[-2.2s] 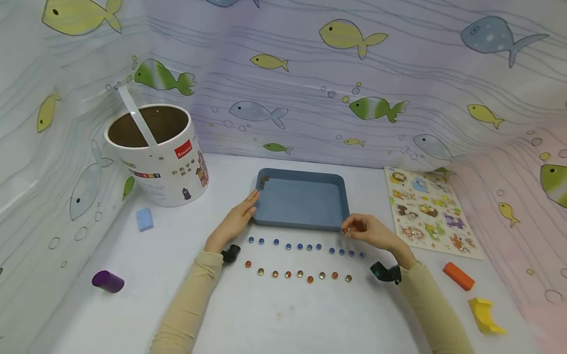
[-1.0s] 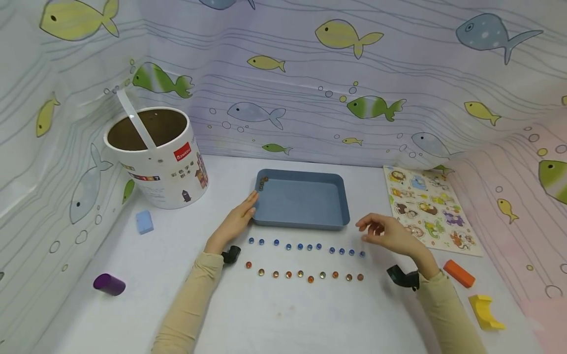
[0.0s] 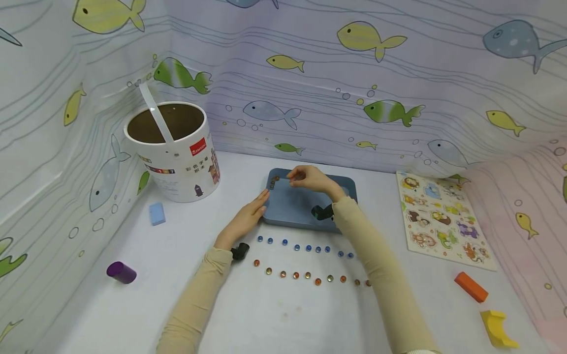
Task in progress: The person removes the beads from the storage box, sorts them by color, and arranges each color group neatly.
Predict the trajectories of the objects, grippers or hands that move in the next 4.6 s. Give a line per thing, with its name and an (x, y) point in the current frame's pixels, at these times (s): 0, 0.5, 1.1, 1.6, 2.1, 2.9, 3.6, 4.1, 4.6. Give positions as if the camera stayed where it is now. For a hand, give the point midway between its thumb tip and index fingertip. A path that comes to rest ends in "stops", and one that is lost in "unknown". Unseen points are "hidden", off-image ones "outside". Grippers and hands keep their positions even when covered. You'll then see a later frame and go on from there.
amber glass bead: (272, 187) (271, 188) (271, 190) (293, 185) (335, 198) (385, 269) (381, 282) stops
right hand: (284, 182) (269, 187) (266, 190) (287, 187) (329, 198) (379, 271) (377, 279) (348, 203) (291, 178)

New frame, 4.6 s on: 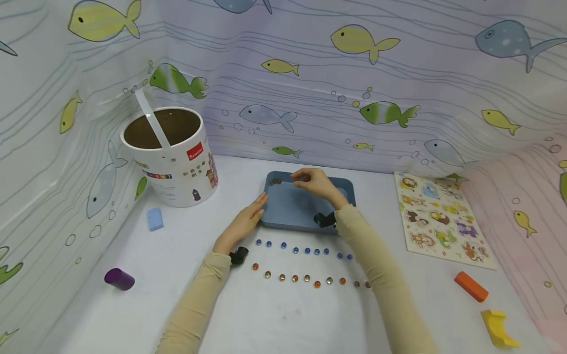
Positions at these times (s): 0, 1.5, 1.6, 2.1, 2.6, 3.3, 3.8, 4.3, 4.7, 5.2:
amber glass bead: (279, 181) (277, 184) (281, 185) (317, 178) (361, 205) (391, 280) (392, 285) stops
right hand: (288, 181) (274, 187) (275, 187) (312, 178) (358, 206) (387, 282) (385, 277) (346, 213) (303, 187) (276, 181)

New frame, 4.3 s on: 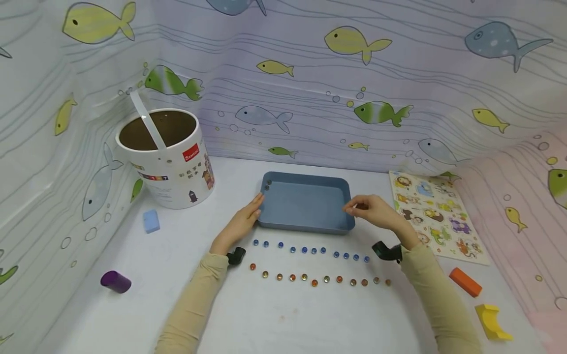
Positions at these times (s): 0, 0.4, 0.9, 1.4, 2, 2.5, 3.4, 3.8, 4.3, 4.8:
amber glass bead: (267, 188) (267, 188) (267, 188) (267, 188) (269, 189) (293, 179) (379, 225) (403, 259) (399, 281) (399, 285)
right hand: (341, 211) (299, 187) (273, 182) (261, 188) (264, 190) (289, 181) (375, 227) (399, 261) (394, 285) (396, 263)

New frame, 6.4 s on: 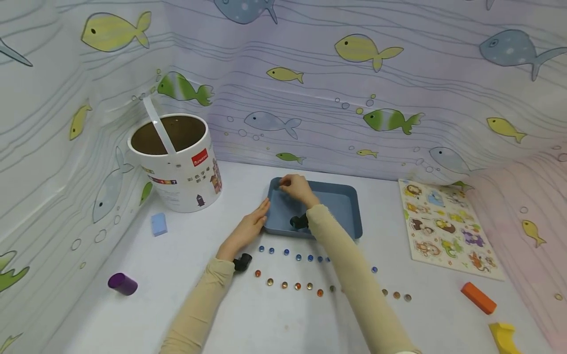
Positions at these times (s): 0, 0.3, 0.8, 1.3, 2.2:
amber glass bead: (276, 188) (276, 188) (279, 189) (300, 186) (390, 242)
right hand: (274, 185) (270, 188) (275, 190) (293, 189) (385, 244)

